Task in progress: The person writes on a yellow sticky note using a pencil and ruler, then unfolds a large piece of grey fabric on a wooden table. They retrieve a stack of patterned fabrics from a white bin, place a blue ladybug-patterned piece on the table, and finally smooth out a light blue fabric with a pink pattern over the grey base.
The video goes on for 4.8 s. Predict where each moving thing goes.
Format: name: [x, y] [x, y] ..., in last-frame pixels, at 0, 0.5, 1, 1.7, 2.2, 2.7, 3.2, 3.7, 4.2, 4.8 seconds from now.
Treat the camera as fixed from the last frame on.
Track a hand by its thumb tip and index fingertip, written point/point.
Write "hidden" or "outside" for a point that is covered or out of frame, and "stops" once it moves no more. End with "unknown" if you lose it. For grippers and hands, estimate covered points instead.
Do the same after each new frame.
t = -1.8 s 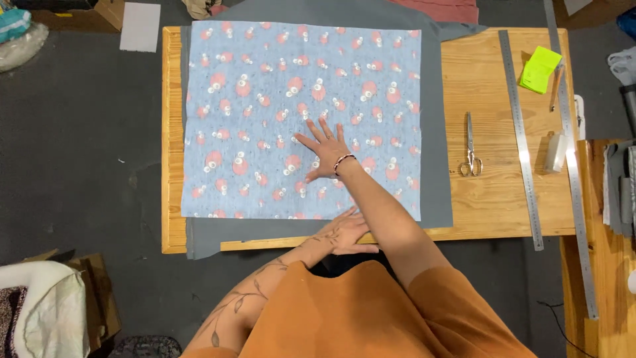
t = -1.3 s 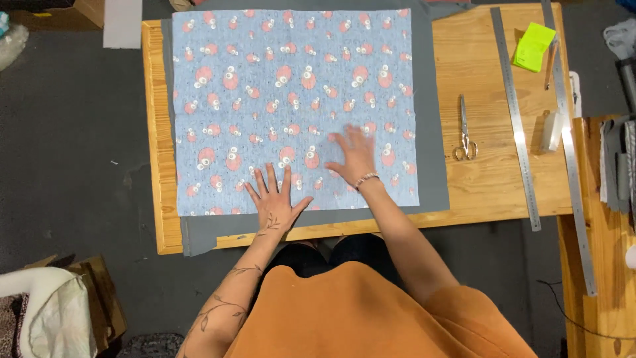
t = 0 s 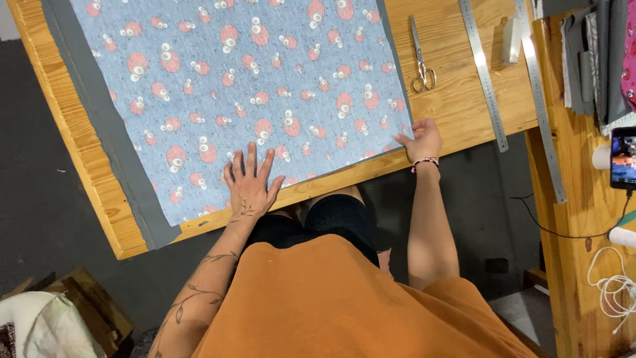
left hand: [283, 176]/[272, 151] [287, 179]/[274, 151] [260, 179]/[250, 154] [188, 208]/[177, 167] [186, 207]/[179, 167] [190, 205]/[181, 166] [191, 209]/[180, 168] [190, 205]/[180, 167] [190, 204]/[180, 166] [298, 148]/[287, 128]
right hand: [397, 136]/[414, 128] [403, 137]/[415, 132] [403, 137]/[415, 132] [404, 137]/[417, 137] [405, 135]/[413, 136] [406, 132]/[414, 130] [229, 181]/[218, 156] [326, 129]/[336, 100] [352, 126]/[374, 97] [349, 130]/[375, 98]

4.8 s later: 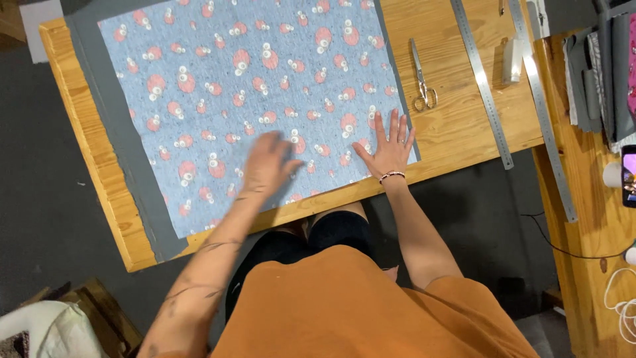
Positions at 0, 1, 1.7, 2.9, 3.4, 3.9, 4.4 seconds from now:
left hand: [301, 163]/[290, 144] [316, 126]/[300, 90] stops
right hand: [351, 146]/[377, 114] [376, 135]/[399, 116] [398, 129]/[412, 124] [411, 140]/[418, 130] [411, 150]/[421, 137] [408, 155]/[415, 152] [413, 157]/[420, 151]

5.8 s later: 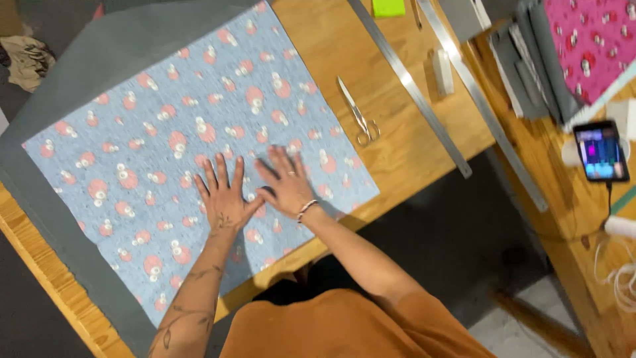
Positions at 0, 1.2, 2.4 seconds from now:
left hand: [267, 194]/[240, 158] [264, 192]/[236, 157] [181, 325]/[155, 260]
right hand: [255, 191]/[255, 160] [252, 168]/[249, 134] [277, 195]/[279, 164]

